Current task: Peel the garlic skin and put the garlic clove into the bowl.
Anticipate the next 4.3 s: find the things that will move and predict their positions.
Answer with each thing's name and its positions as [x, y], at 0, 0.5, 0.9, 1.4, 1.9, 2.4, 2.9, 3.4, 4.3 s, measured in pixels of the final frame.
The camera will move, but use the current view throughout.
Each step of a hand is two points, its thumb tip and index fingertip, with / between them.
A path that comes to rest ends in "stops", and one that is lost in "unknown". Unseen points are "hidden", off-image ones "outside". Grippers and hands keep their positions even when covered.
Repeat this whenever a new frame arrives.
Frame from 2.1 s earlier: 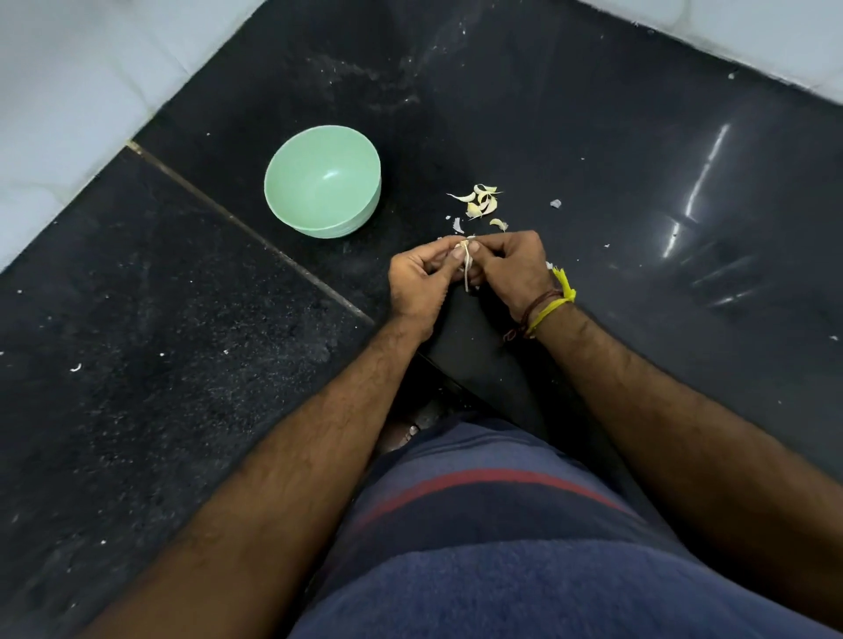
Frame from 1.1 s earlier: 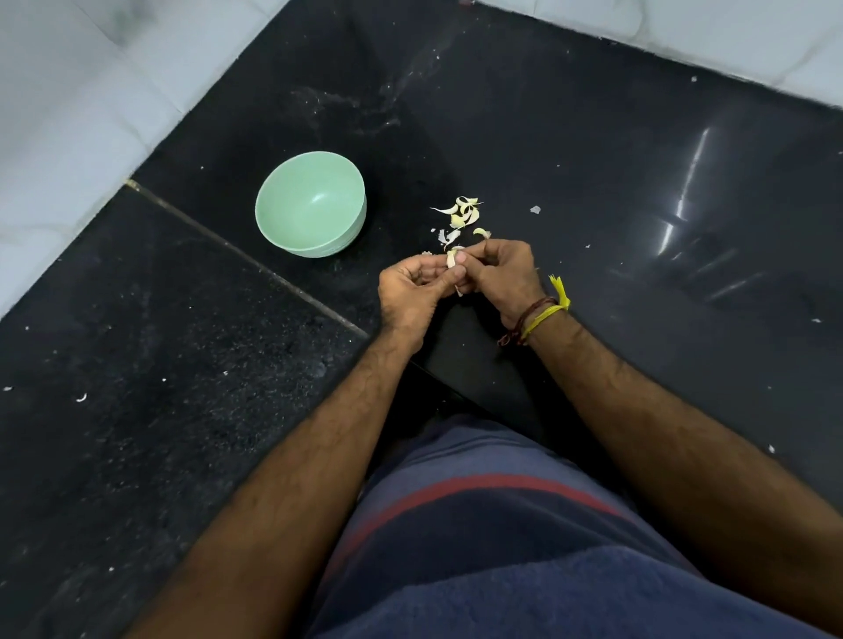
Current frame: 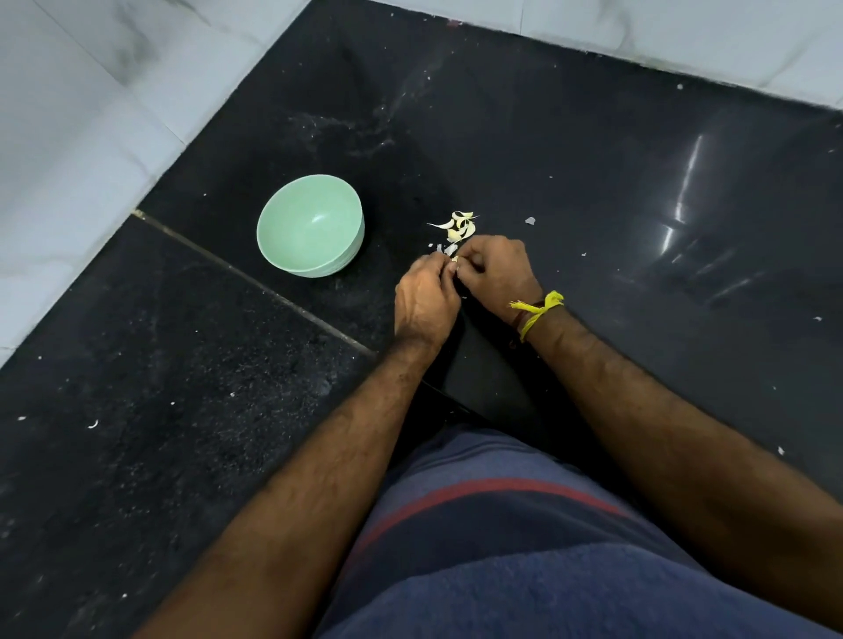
thin garlic stalk: [460, 283] [470, 275] [456, 287] [455, 298] [440, 288] [450, 277] [458, 284] [447, 278] [446, 279]
long strip of garlic skin: hidden hidden hidden hidden hidden hidden [462, 295] [507, 353] [507, 353]
left hand: [446, 265]/[445, 273] [445, 258]/[448, 264] [448, 269]/[447, 275] [443, 276]/[449, 278] [427, 265]/[430, 261] [451, 265]/[448, 269] [452, 275]/[460, 274] [438, 266]/[442, 266] [448, 271]/[444, 274]
right hand: [460, 262]/[460, 267] [456, 257]/[457, 255] [449, 267]/[448, 263] [459, 279]/[449, 276] [459, 255]/[457, 251] [450, 260]/[451, 258] [457, 275]/[456, 269] [471, 250]/[473, 249] [448, 270]/[448, 267]

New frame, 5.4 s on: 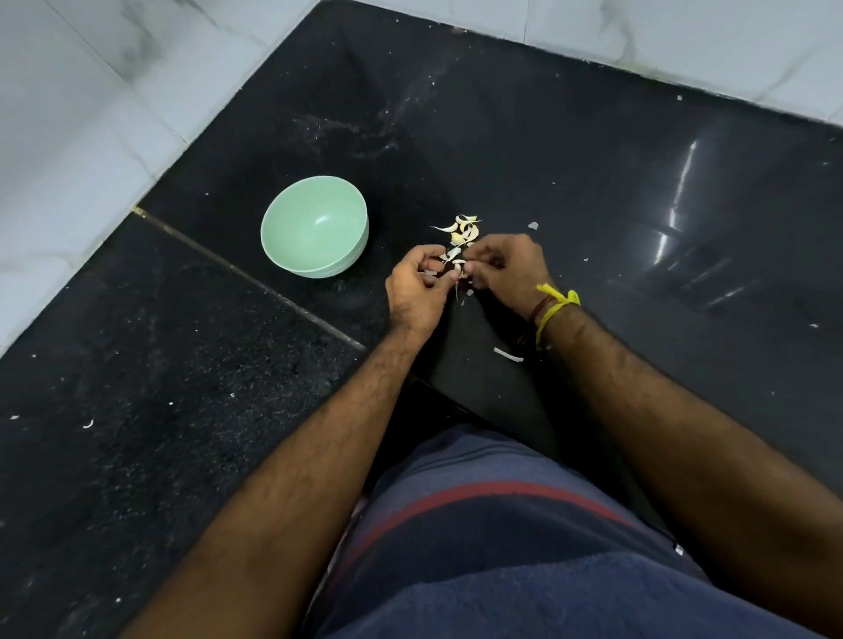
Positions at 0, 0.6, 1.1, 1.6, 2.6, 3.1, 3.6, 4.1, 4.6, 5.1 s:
small garlic clove: hidden hidden hidden hidden hidden hidden hidden hidden [413, 256] [436, 252]
pile of garlic cloves and skins: [462, 233] [462, 233] [450, 239] [471, 221] [469, 205] [468, 197] stops
thin garlic stalk: hidden [422, 275] hidden hidden [456, 166] stops
left hand: [456, 273]/[446, 254] [411, 305]/[405, 284] [432, 266]/[425, 243] [386, 254]/[389, 241] [387, 243]/[388, 231] [405, 246]/[406, 236] [407, 249]/[408, 240] [416, 247]/[411, 239] [376, 246]/[380, 233] [394, 272]/[394, 257]
right hand: [469, 268]/[468, 264] [459, 336]/[489, 270] [442, 231]/[471, 194] [409, 264]/[399, 244] [439, 210]/[434, 187] [490, 203]/[487, 194] [494, 183]/[487, 180] [500, 176]/[490, 171] [418, 252]/[415, 255] [440, 254]/[437, 247]

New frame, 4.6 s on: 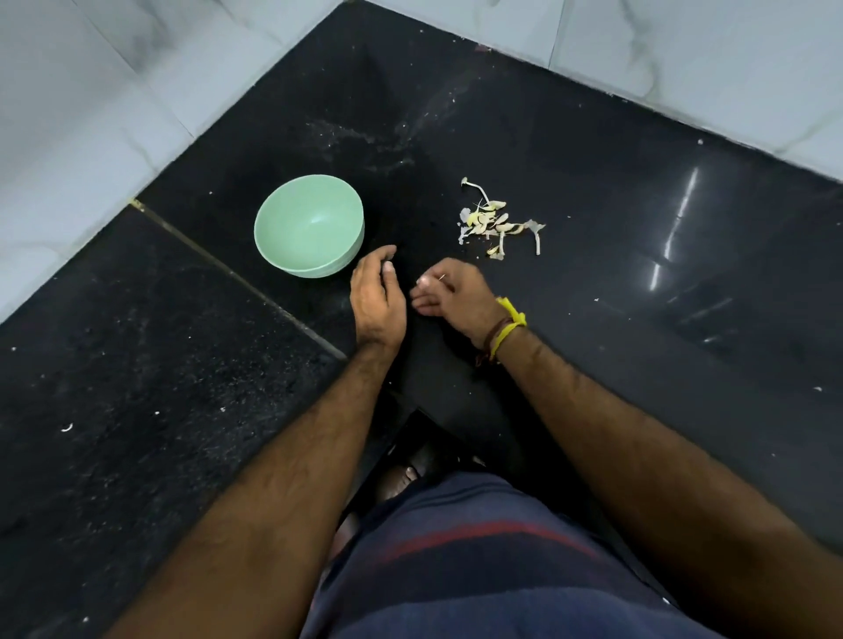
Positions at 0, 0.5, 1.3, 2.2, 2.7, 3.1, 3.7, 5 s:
small garlic clove: [421, 282] [445, 278] [429, 309] [464, 288] [438, 313] hidden hidden hidden
left hand: [385, 267]/[389, 253] [401, 296]/[402, 280] [415, 311]/[419, 309] [422, 277]/[424, 263] [402, 308]/[412, 290] [403, 309]/[413, 292] [404, 310]/[413, 294] [430, 316]/[431, 296]
right hand: [427, 278]/[424, 281] [449, 281]/[447, 274] [432, 316]/[432, 310] [465, 287]/[466, 286] [441, 308]/[444, 310] stops

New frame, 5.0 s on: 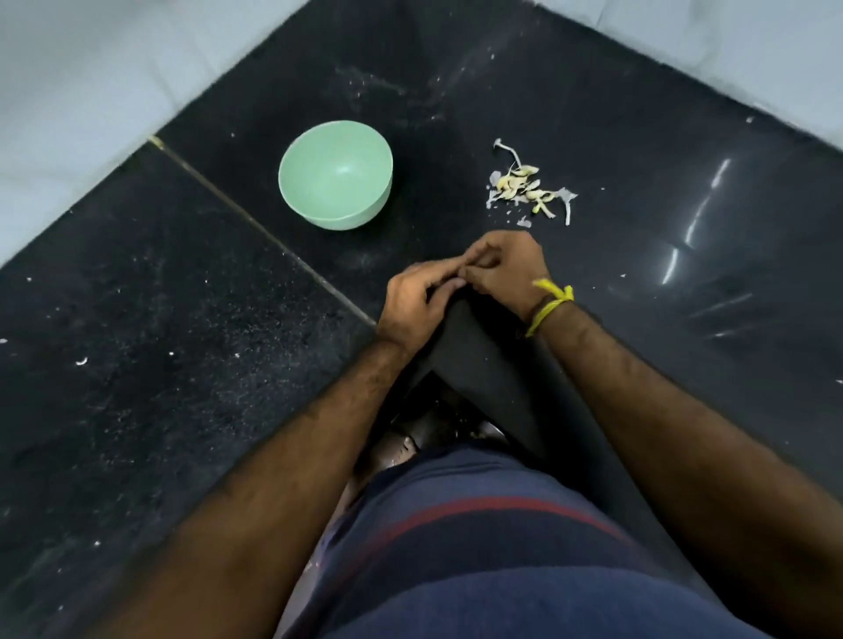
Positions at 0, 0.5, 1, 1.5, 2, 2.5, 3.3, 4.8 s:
small garlic clove: hidden [484, 242] [481, 253] [458, 239] [457, 234] [468, 229] [467, 227] [458, 235]
left hand: [452, 279]/[455, 258] [475, 248]/[475, 242] [469, 251]/[475, 253] [452, 235]/[452, 243] [439, 228]/[440, 237] [446, 229]/[445, 217] [450, 223]/[442, 212] [455, 234]/[451, 236]
right hand: [467, 274]/[469, 268] [487, 245]/[486, 244] [484, 243]/[482, 250] [461, 233]/[459, 228] [458, 244]/[452, 224] [464, 240]/[460, 220] [469, 232]/[458, 217] [460, 241]/[458, 232]

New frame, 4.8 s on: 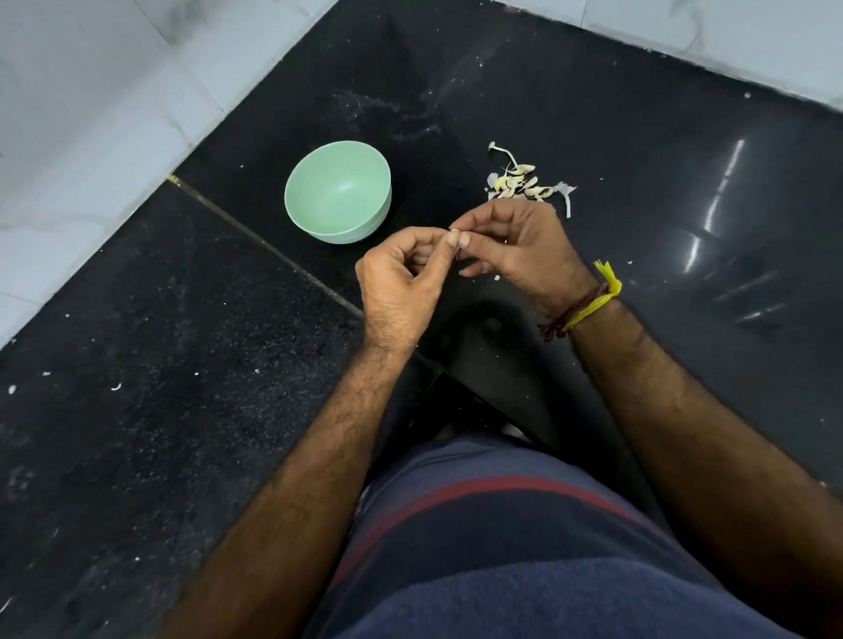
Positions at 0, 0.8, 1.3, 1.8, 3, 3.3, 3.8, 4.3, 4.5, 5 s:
left hand: [452, 234]/[449, 237] [439, 252]/[446, 250] [445, 257]/[456, 260] [449, 258]/[453, 255] [440, 253]/[440, 260] [433, 260]/[436, 247] [440, 238]/[440, 231] [435, 236]/[438, 235] [436, 236]/[437, 232] [442, 243]/[445, 236]

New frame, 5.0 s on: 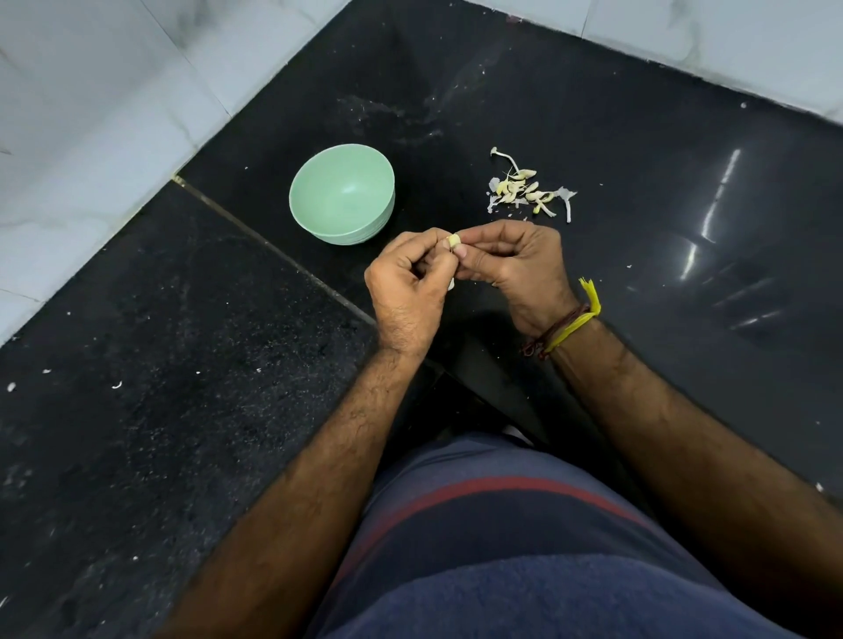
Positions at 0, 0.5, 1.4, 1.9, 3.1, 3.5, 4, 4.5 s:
small garlic clove: [453, 241] [454, 242] [452, 244] [466, 235] [460, 268] [459, 261] [460, 255] [465, 257]
left hand: [445, 244]/[449, 238] [448, 247]/[450, 242] [444, 252]/[442, 248] [463, 250]/[452, 229] [445, 273]/[441, 282] [445, 263]/[455, 260] [460, 255]/[457, 265] [461, 263]/[455, 269]
right hand: [456, 254]/[457, 242] [459, 255]/[459, 239] [456, 238]/[449, 239] [473, 232]/[473, 229] [466, 268]/[466, 264] [467, 260]/[455, 257] [464, 261]/[456, 261] [468, 263]/[461, 267]

